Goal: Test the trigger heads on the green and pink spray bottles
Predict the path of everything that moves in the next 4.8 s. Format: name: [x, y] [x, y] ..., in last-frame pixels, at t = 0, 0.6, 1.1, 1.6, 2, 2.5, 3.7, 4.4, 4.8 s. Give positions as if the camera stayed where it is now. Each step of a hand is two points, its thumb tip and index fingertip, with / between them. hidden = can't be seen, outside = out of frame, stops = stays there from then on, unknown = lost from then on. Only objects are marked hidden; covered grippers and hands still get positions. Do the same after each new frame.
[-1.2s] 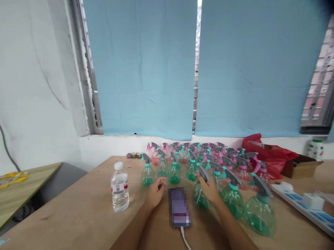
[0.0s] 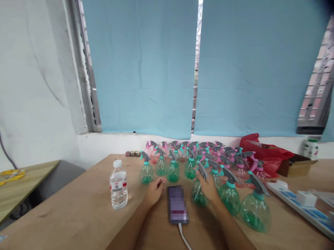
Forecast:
green spray bottle with grey trigger head: [200, 190] [200, 190] [200, 190] [200, 189] [200, 189] [196, 184] [190, 169] stops
green spray bottle with grey trigger head: [173, 170] [173, 170] [173, 170] [173, 170] [173, 170] [173, 170] [173, 170] [173, 172] [172, 179]
left hand: [165, 181]/[167, 183] [165, 182]/[167, 183] [166, 183]/[166, 187] [166, 183]/[166, 186] [166, 183]/[166, 186] [166, 183]/[167, 187] [167, 184]/[167, 188] [166, 182]/[165, 175] [175, 195]/[167, 172]
right hand: [197, 171]/[195, 166] [197, 171]/[195, 169] [197, 171]/[196, 166] [197, 171]/[196, 166] [196, 171]/[195, 170] [194, 175]/[198, 166] [176, 171]/[176, 167] [170, 170]/[175, 166] [174, 169]/[173, 169]

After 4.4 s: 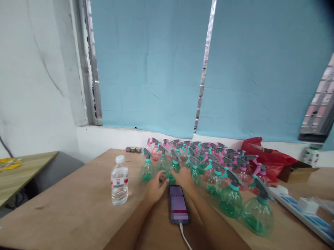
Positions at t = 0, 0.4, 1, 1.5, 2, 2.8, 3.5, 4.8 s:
green spray bottle with grey trigger head: [175, 170] [175, 178] [199, 193] [197, 194] stops
left hand: [168, 179]/[166, 172] [177, 194]/[169, 170] [166, 177]/[169, 178] [168, 178]/[169, 179] [169, 200]/[170, 191] [165, 185]/[164, 189] [164, 179]/[156, 186] [164, 180]/[156, 186]
right hand: [172, 168]/[176, 164] [178, 167]/[176, 167] [193, 177]/[187, 172] [191, 178]/[187, 175] [190, 182]/[187, 179] [192, 181]/[187, 176] [193, 181]/[187, 177] [193, 181]/[189, 179]

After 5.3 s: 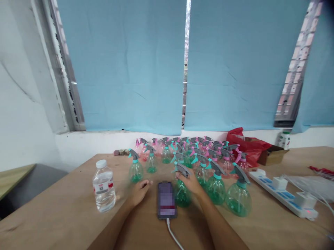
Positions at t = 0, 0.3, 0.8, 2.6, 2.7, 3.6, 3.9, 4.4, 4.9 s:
green spray bottle with grey trigger head: [182, 190] [181, 184] [159, 166] [161, 162] stops
green spray bottle with grey trigger head: [136, 169] [136, 169] [136, 169] [136, 168] [136, 168] [165, 174] [173, 187] [176, 194] [171, 192]
smartphone with white charging cable: [166, 199] [166, 199] [166, 199] [166, 199] [166, 199] [158, 189] [155, 186] stops
left hand: [152, 181]/[145, 189] [152, 182]/[145, 189] [152, 183]/[146, 191] [143, 174]/[131, 166] [143, 174]/[132, 166] unknown
right hand: [176, 173]/[175, 171] [181, 169]/[181, 172] [155, 153]/[156, 157] [161, 230]/[163, 195] [162, 221]/[162, 195] [164, 172]/[169, 155] [169, 171]/[167, 168] [171, 180]/[165, 176] [166, 181]/[159, 176]

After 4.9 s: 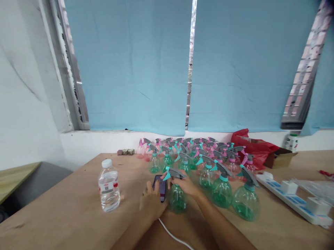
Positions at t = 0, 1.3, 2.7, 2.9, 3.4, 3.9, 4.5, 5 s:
green spray bottle with grey trigger head: [177, 194] [177, 195] [177, 196] [177, 196] [177, 197] [177, 197] [175, 187] [178, 187]
left hand: [163, 198]/[159, 184] [150, 176]/[149, 171] [151, 177]/[151, 173] [151, 177]/[151, 173] [152, 178]/[152, 174] [152, 178]/[152, 174] [153, 178]/[152, 174] [153, 177]/[153, 184]
right hand: [171, 182]/[165, 177] [170, 178]/[168, 177] [170, 181]/[169, 183] [170, 180]/[167, 178] [170, 181]/[170, 184] [169, 181]/[169, 183] [171, 179]/[171, 176] [176, 178]/[174, 176]

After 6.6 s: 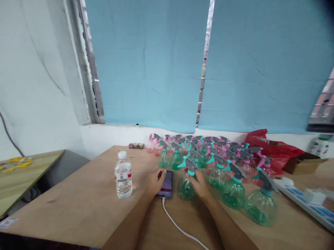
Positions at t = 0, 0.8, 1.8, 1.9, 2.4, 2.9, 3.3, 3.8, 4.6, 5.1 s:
green spray bottle with grey trigger head: [195, 160] [195, 160] [186, 152] [185, 151] [184, 150] [182, 146] [181, 150] [182, 165] [182, 173] [179, 174]
green spray bottle with grey trigger head: [187, 183] [146, 162] stops
left hand: [165, 171]/[166, 176] [154, 167]/[145, 156] [166, 174]/[165, 165] [164, 172]/[164, 165] [160, 170]/[158, 169] [164, 172]/[164, 172] [165, 171]/[166, 170] [165, 170]/[165, 169] [165, 171]/[165, 173] [164, 173]/[166, 174]

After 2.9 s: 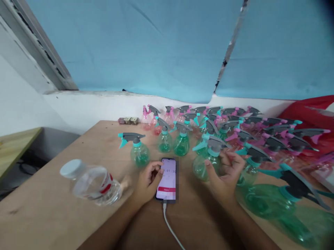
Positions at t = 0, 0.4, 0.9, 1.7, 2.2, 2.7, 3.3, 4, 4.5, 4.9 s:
green spray bottle with grey trigger head: [207, 160] [223, 221] hidden hidden hidden hidden hidden hidden hidden hidden
smartphone with white charging cable: [167, 180] [169, 181] [167, 185] stops
left hand: [162, 170]/[163, 166] [164, 169]/[165, 165] [164, 168]/[164, 163] [163, 170]/[165, 169] [163, 173]/[165, 171] [163, 171]/[165, 170] [166, 173]/[167, 173] stops
right hand: [207, 161]/[226, 155] [203, 165]/[221, 156] [199, 167]/[211, 157] [196, 194]/[191, 187] [195, 192]/[185, 181] [201, 196]/[195, 200] [198, 200]/[191, 194] [201, 203]/[190, 198] [204, 185]/[189, 185] [201, 194]/[191, 196]

